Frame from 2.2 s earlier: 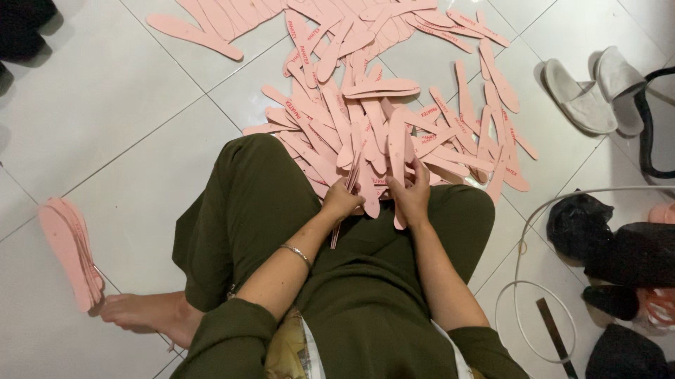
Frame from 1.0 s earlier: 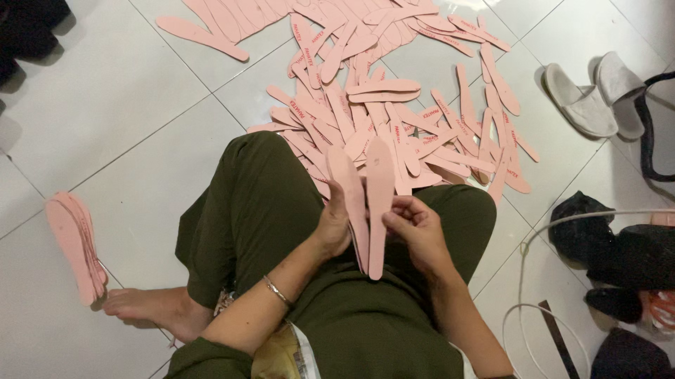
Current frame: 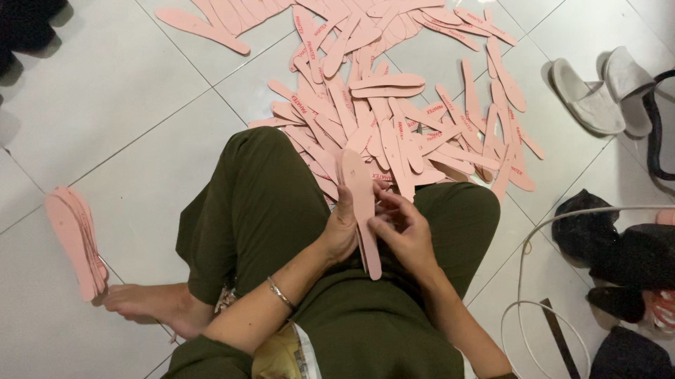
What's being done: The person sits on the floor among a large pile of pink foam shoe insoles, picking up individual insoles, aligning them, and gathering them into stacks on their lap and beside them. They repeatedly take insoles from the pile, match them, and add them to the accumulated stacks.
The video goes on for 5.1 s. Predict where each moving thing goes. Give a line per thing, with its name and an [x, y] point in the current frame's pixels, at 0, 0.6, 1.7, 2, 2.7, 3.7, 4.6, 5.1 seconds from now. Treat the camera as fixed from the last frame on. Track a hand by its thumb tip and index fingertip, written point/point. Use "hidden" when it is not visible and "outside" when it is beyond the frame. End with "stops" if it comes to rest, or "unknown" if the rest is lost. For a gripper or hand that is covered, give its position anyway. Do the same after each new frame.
stack of pink insoles: [356, 213] [355, 209] [327, 198] [327, 200] [341, 205] [339, 200] [343, 199] [345, 197]
pink foam insole: hidden hidden [439, 137] [452, 132] [418, 196] [371, 188] [362, 184] [350, 191]
left hand: [335, 186]/[378, 189] [328, 174]/[376, 188] [327, 166]/[340, 173] [337, 168]/[337, 182] [336, 170]/[365, 183] [366, 196]/[359, 184] [339, 174]/[364, 186] [349, 176]/[362, 171]
right hand: [371, 224]/[378, 193] [354, 231]/[361, 206] [442, 164]/[451, 149] [458, 161]/[466, 141] [424, 190]/[429, 186] [401, 196]/[403, 179] [390, 204]/[379, 217] [362, 222]/[369, 196]

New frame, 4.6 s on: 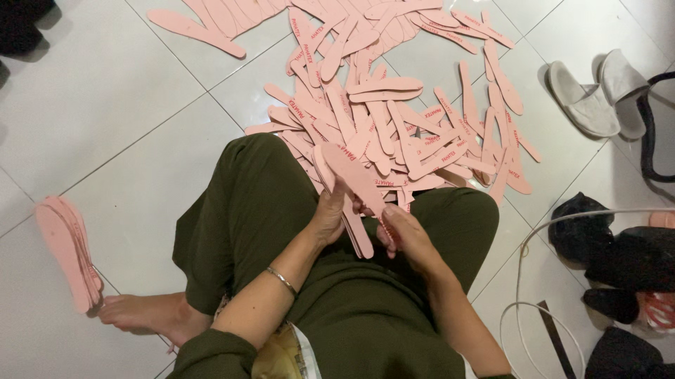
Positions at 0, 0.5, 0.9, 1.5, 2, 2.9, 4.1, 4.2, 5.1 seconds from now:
stack of pink insoles: [341, 203] [343, 200] [343, 192] [320, 193] [327, 198] [328, 199] [328, 198] [328, 199] [332, 202]
pink foam insole: [360, 187] [348, 195] hidden hidden hidden hidden hidden hidden hidden
left hand: [337, 178]/[361, 190] [346, 179]/[359, 174] [352, 182]/[359, 181] [326, 171]/[331, 189] [342, 182]/[341, 180] [341, 184]/[338, 183] [339, 184]/[340, 181] [339, 185]/[340, 182] [343, 189]/[341, 185]
right hand: [388, 207]/[377, 220] [360, 226]/[366, 200] [347, 230]/[354, 214] [371, 202]/[380, 177] [373, 197]/[388, 160] [376, 179]/[395, 158] [438, 161]/[455, 140] [402, 178]/[403, 162] [381, 171]/[381, 156]

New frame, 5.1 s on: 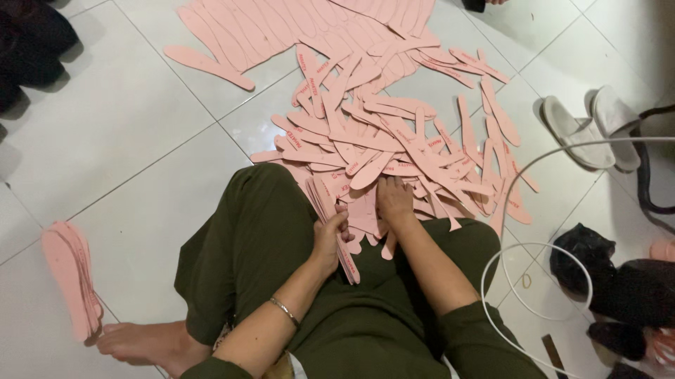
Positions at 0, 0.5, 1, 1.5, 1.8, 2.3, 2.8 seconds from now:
loose bunch of pink insoles: [382, 189] [381, 191] [380, 177] [462, 150] [401, 178] stops
pink foam insole: hidden hidden hidden [504, 218] [411, 213] [399, 214] [391, 248]
right hand: [382, 196]/[382, 181] [384, 201]/[383, 187] [414, 200]/[407, 182] [462, 181]/[467, 165] [448, 181]/[456, 169] [391, 224]/[395, 200] [392, 246]/[396, 236]

